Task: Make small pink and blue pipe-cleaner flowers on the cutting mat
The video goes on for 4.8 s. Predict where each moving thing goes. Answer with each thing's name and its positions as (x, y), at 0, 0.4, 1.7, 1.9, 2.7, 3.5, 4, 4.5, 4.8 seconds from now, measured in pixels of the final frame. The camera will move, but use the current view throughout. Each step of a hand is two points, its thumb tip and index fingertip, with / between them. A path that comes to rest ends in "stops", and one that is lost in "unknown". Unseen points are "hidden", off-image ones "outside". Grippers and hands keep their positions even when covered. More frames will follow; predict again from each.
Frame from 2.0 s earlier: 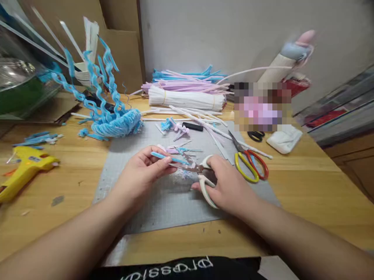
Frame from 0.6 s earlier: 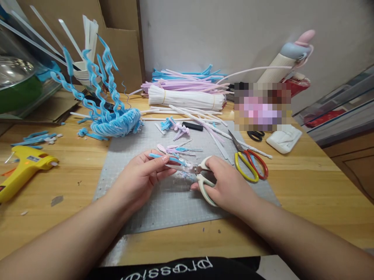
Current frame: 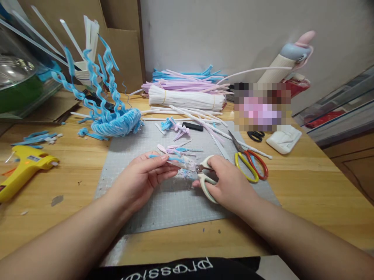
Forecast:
left hand: (169, 158)/(169, 160) (173, 157)/(165, 160) (170, 153)/(167, 152) (171, 153)/(165, 153) (175, 155)/(168, 156) (176, 157)/(168, 157) (175, 156)/(168, 156) (178, 159)/(170, 160) (178, 159)/(169, 159)
right hand: (195, 180)/(207, 175) (196, 178)/(207, 174) (195, 181)/(213, 181) (194, 180)/(211, 178) (192, 184)/(207, 177) (193, 185)/(208, 179) (193, 186)/(212, 182) (193, 186)/(206, 177) (193, 185)/(207, 179)

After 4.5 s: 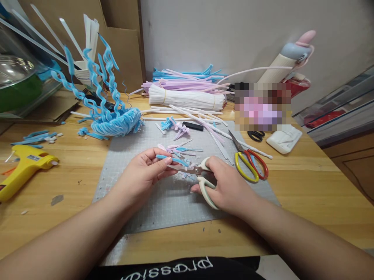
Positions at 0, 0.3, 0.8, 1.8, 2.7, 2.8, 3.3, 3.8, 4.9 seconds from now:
short blue pipe-cleaner petal: (170, 159) (170, 159) (167, 157) (165, 156) (163, 155) (163, 155) (164, 154) (156, 152) (158, 150)
left hand: (178, 159)/(170, 159) (178, 159)/(169, 159) (176, 156)/(167, 155) (171, 150)/(171, 156) (165, 148)/(166, 156) (165, 149)/(167, 155) (163, 150)/(165, 154) (166, 147)/(163, 155) (165, 152)/(163, 150)
right hand: (193, 185)/(206, 177) (193, 185)/(207, 179) (192, 185)/(210, 181) (199, 176)/(207, 173) (195, 176)/(206, 173) (194, 177)/(206, 174) (195, 180)/(211, 182) (192, 184)/(211, 184) (214, 186)/(213, 181)

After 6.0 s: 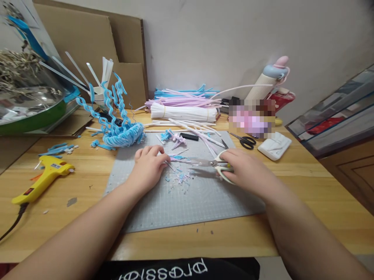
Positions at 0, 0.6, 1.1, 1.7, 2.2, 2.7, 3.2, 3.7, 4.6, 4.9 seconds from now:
white-handled scissors: (217, 165) (225, 168) (225, 166) (218, 174) (225, 170) (223, 172) (225, 171) (220, 174) (215, 164) (214, 163)
clump of blue and pink fluff trimmings: (181, 178) (181, 178) (181, 178) (181, 178) (181, 178) (181, 178) (181, 178) (194, 191) (196, 194) (196, 194)
short blue pipe-cleaner petal: (179, 157) (179, 157) (179, 157) (172, 152) (175, 161) stops
short pink pipe-cleaner petal: (170, 159) (170, 159) (173, 158) (163, 153) stops
left hand: (165, 163)/(169, 163) (163, 152)/(164, 154) (179, 161)/(179, 158) (168, 153)/(169, 154) (186, 176)/(181, 159) (205, 184)/(201, 164) (175, 179)/(182, 167) (201, 217)/(194, 180) (173, 151)/(173, 147) (179, 138)/(181, 140)
right hand: (222, 169)/(224, 167) (220, 172)/(230, 172) (218, 169)/(226, 168) (217, 177)/(220, 174) (219, 176)/(229, 181) (219, 176)/(226, 179) (221, 176)/(227, 180) (217, 178)/(225, 181) (215, 169)/(220, 171) (216, 170)/(219, 172)

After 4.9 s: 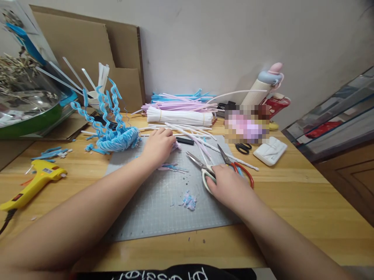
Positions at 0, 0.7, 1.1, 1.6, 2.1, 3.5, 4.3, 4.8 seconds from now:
white-handled scissors: (205, 171) (202, 170) (197, 173) stops
short pink pipe-cleaner petal: (164, 169) (164, 169) (164, 169) (159, 168) (157, 168) (146, 161) (187, 157) (189, 162)
black lighter: (185, 140) (185, 140) (185, 140) (185, 140) (183, 140) (196, 167) (214, 157) (211, 160)
clump of blue and pink fluff trimmings: (189, 201) (189, 201) (189, 201) (189, 201) (189, 201) (189, 201) (168, 200) (156, 199)
left hand: (173, 143)/(176, 145) (166, 144)/(164, 146) (161, 161)/(159, 161) (153, 164)/(151, 167) (159, 173)/(159, 177) (157, 166)/(153, 168) (166, 189)/(164, 179) (160, 219)/(161, 182)
right hand: (210, 176)/(213, 178) (204, 171)/(207, 176) (232, 171)/(239, 175) (227, 156)/(230, 161) (186, 144)/(184, 142) (185, 166)/(185, 162) (203, 151)/(202, 151) (199, 154)/(199, 154)

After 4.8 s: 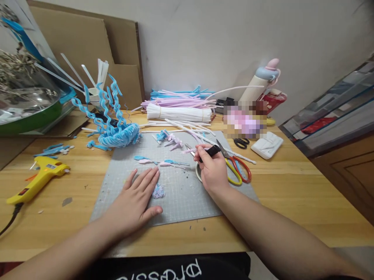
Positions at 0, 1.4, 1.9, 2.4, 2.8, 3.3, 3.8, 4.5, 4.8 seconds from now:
short pink pipe-cleaner petal: (189, 152) (186, 153) (183, 155) (184, 154) (183, 153) (183, 154) (169, 171) (169, 168) (171, 171)
black lighter: (210, 152) (206, 154) (205, 154) (205, 154) (205, 152) (205, 152) (194, 161) (193, 159) (187, 163)
right hand: (199, 147)/(198, 148) (194, 149)/(194, 150) (194, 149)/(193, 150) (193, 150)/(192, 151) (193, 149)/(192, 149) (194, 149)/(192, 150) (184, 159)/(181, 160) (181, 157)/(180, 161) (175, 164)/(177, 168)

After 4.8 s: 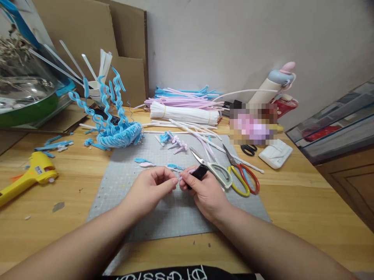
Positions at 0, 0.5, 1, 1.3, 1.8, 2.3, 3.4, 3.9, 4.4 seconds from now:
short pink pipe-cleaner petal: (177, 180) (178, 177) (170, 189) (174, 187) (173, 185) (179, 178) (179, 179) (175, 185) (177, 175)
black lighter: (198, 174) (206, 168) (200, 175) (203, 174) (204, 174) (208, 170) (206, 170) (204, 173) (204, 168)
left hand: (182, 180)/(176, 187) (147, 161)/(147, 154) (171, 177)/(163, 192) (174, 181)/(167, 188) (175, 178)/(168, 190) (127, 176)/(128, 172) unknown
right hand: (182, 173)/(184, 177) (192, 164)/(192, 168) (182, 175)/(186, 179) (187, 171)/(190, 175) (189, 172)/(190, 176) (192, 165)/(195, 169) (190, 165)/(195, 169) (190, 171)/(192, 174) (190, 167)/(191, 168)

